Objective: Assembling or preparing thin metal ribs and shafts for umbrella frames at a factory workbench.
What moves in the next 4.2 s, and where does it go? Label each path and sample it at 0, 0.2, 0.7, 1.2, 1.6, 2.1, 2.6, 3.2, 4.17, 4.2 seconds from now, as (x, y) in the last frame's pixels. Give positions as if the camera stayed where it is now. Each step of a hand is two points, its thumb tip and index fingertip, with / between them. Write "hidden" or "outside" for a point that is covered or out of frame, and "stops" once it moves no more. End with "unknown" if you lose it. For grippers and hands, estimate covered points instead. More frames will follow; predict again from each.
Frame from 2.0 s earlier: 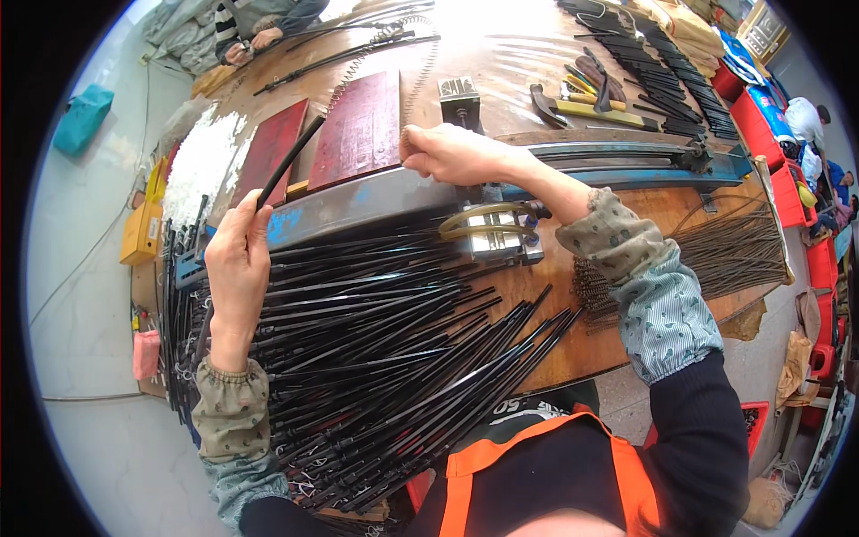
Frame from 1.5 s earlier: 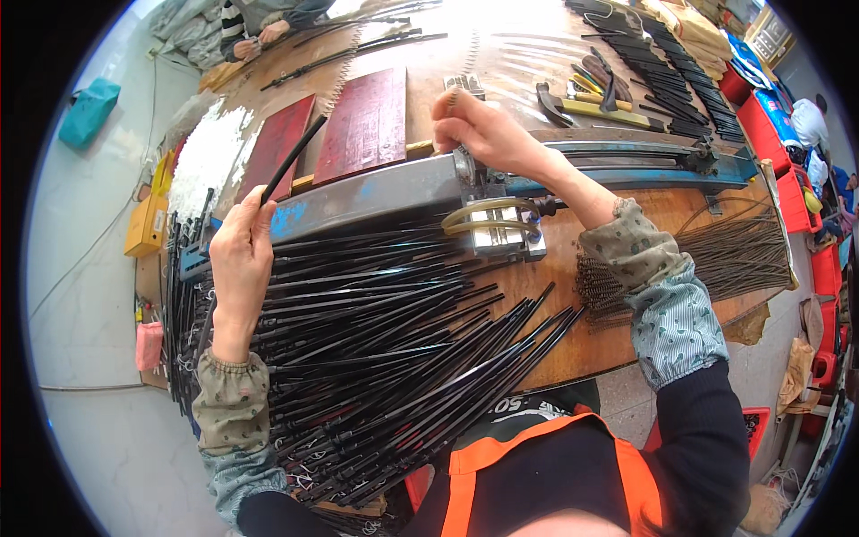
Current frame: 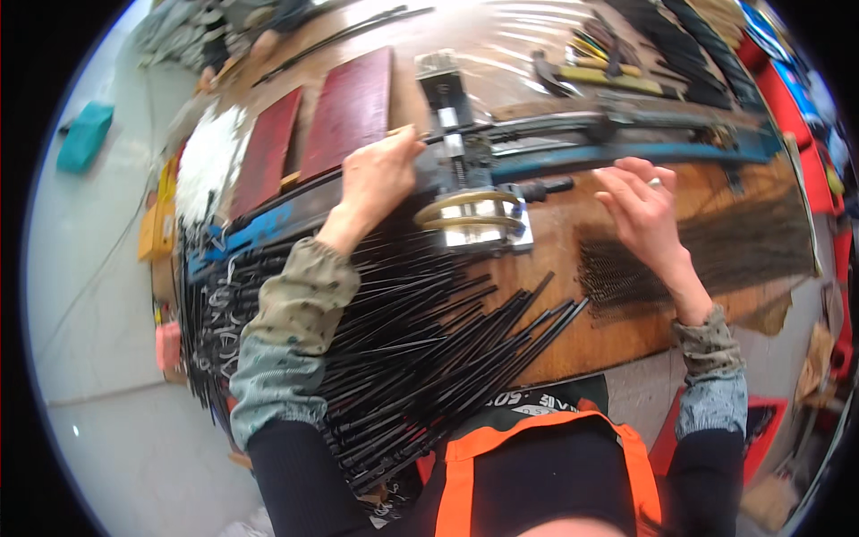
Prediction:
black umbrella shaft: (336, 175) (356, 158) (356, 161) (357, 164) (362, 158) (370, 162) (325, 146) hidden hidden hidden
black umbrella shaft: hidden hidden hidden hidden hidden hidden hidden (463, 358) (472, 170) (470, 168)
long thin coil spring: (544, 125) (544, 125) (544, 125) (577, 117) hidden hidden hidden hidden hidden hidden
long thin coil spring: hidden hidden hidden hidden hidden hidden hidden (674, 278) (702, 176) (693, 172)
left hand: (421, 144)/(410, 146) (386, 151)/(376, 155) (386, 151)/(373, 157) (435, 142)/(418, 145) (429, 141)/(413, 145) (419, 142)/(411, 144) (362, 163)/(362, 146) (493, 345)/(488, 342) (484, 188)/(546, 153) (479, 184)/(537, 150)
right hand: (611, 191)/(605, 164) (590, 202)/(590, 171) (579, 164)/(577, 142) (604, 121)/(599, 112) (606, 184)/(605, 167) (565, 191)/(558, 176) (618, 299)/(615, 287) (557, 301)/(554, 284) (624, 191)/(642, 147) (620, 183)/(641, 135)

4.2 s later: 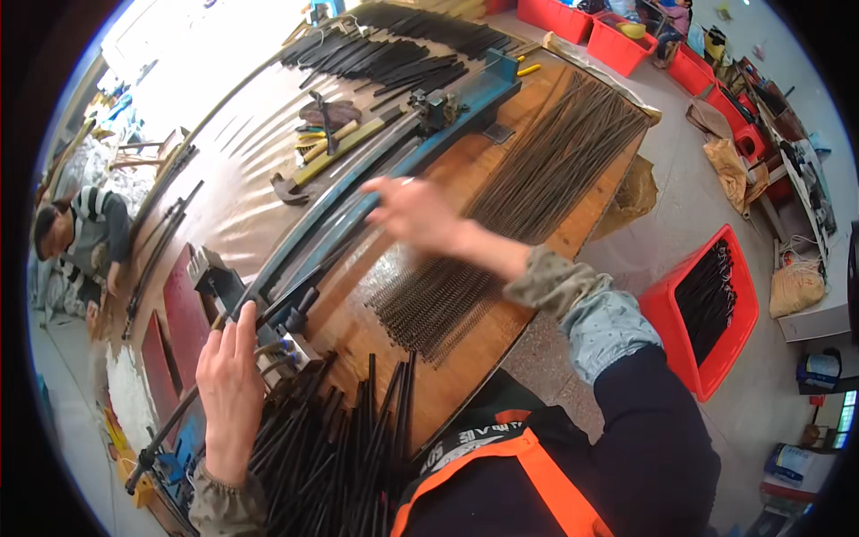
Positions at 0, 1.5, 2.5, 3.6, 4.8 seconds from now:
black umbrella shaft: (231, 349) (135, 485) (184, 416) (200, 371) hidden
long thin coil spring: (423, 175) (180, 257) (315, 219) (278, 257) hidden
left hand: (248, 350)/(257, 304) (139, 484)/(130, 473) (201, 389)/(198, 383) (230, 321)/(226, 327) (323, 467)/(310, 470)
right hand: (354, 253)/(332, 209) (221, 295)/(218, 289) (358, 162)/(356, 160) (364, 248)/(343, 235) (388, 273)/(389, 264)

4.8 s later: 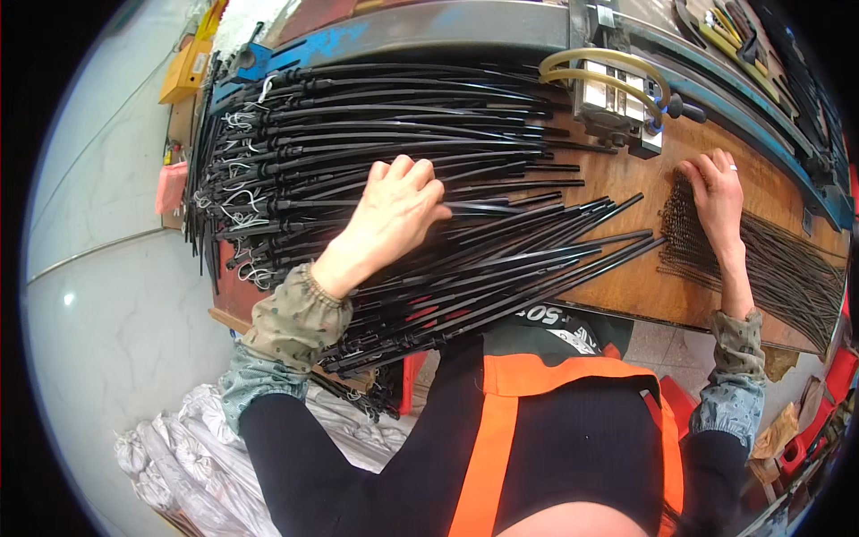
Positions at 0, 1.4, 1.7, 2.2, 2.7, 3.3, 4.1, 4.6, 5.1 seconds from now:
black umbrella shaft: (396, 208) (582, 167) (596, 168) (621, 184) (612, 189) (635, 199) (727, 119) (723, 143) (709, 123)
long thin coil spring: hidden (762, 245) (765, 250) (763, 258) (772, 261) (765, 267) (799, 246) (805, 264) (818, 249)
left hand: (445, 214)/(429, 202) (612, 192)/(607, 179) (624, 191)/(623, 179) (653, 210)/(643, 199) (648, 215)/(636, 203) (655, 218)/(650, 209) (735, 152)/(753, 152) (719, 156)/(754, 167) (712, 143)/(723, 139)
right hand: (688, 164)/(694, 161) (682, 212)/(696, 228) (694, 236)/(678, 235) (682, 246)/(687, 244) (694, 249)/(696, 245) (697, 248)/(700, 235) (794, 226)/(810, 221) (794, 226)/(808, 229) (812, 213)/(815, 213)

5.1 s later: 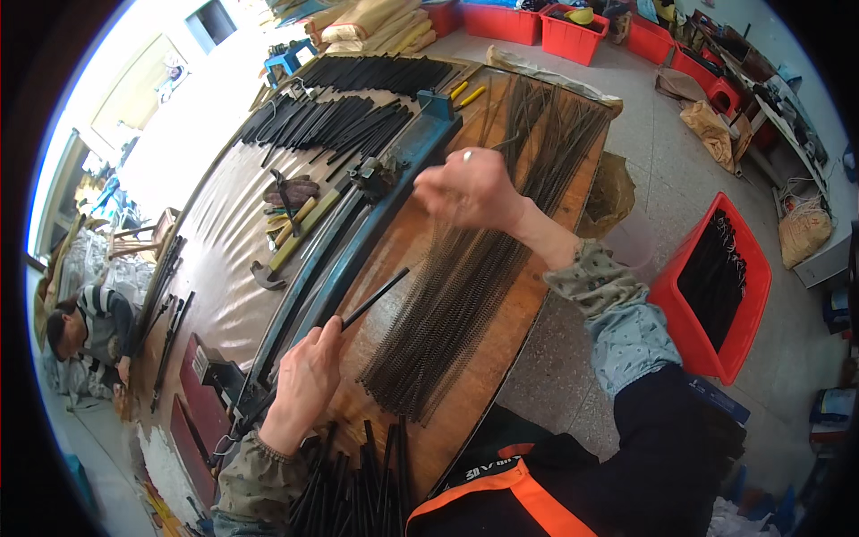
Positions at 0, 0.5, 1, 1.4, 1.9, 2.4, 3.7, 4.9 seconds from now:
black umbrella shaft: (315, 349) (296, 371) (327, 391) (328, 393) (283, 395) (231, 436) (205, 521) (221, 466)
long thin coil spring: (476, 181) (493, 234) (502, 227) (506, 232) (443, 238) (396, 292) (166, 353) (280, 330)
left hand: (336, 346)/(334, 329) (325, 369)/(323, 352) (349, 395)/(351, 375) (356, 393)/(357, 375) (306, 392)/(305, 363) (236, 432)/(231, 412) (206, 517)/(197, 509) (242, 410)/(241, 414)
right hand: (431, 191)/(428, 187) (406, 334)/(394, 306) (503, 165)/(509, 153) (520, 166)/(525, 158) (426, 270)/(429, 274) (352, 322)/(326, 305) (240, 372)/(239, 371) (330, 299)/(306, 297)

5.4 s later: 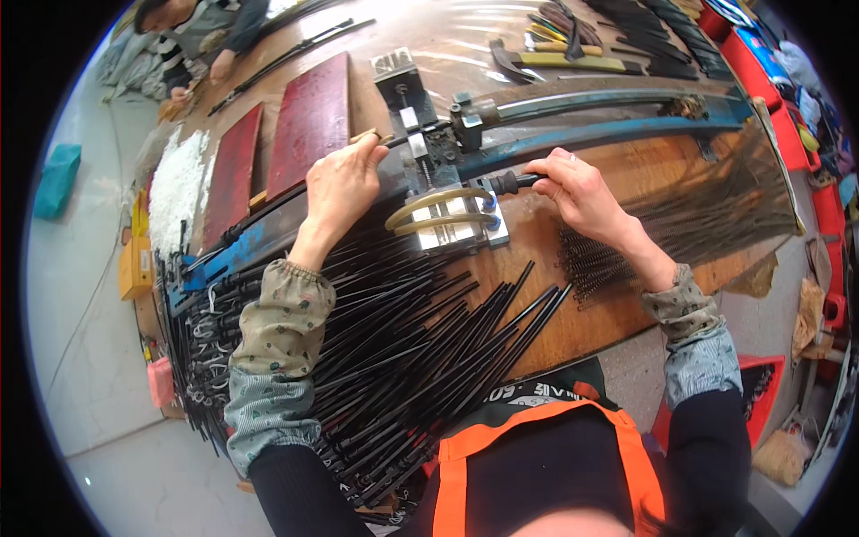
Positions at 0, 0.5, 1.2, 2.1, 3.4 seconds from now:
black umbrella shaft: (322, 181) (261, 165) hidden hidden hidden
black umbrella shaft: hidden hidden (432, 360) (498, 302) (455, 175)
long thin coil spring: hidden hidden (671, 243) (710, 236) (702, 198)
left hand: (378, 147)/(366, 152) (298, 149)/(296, 133) (466, 341)/(462, 330) (539, 288)/(547, 267) (488, 175)/(518, 148)
right hand: (539, 182)/(529, 165) (595, 293)/(597, 282) (583, 254)/(579, 245) (597, 265)/(595, 251) (605, 184)/(611, 148)

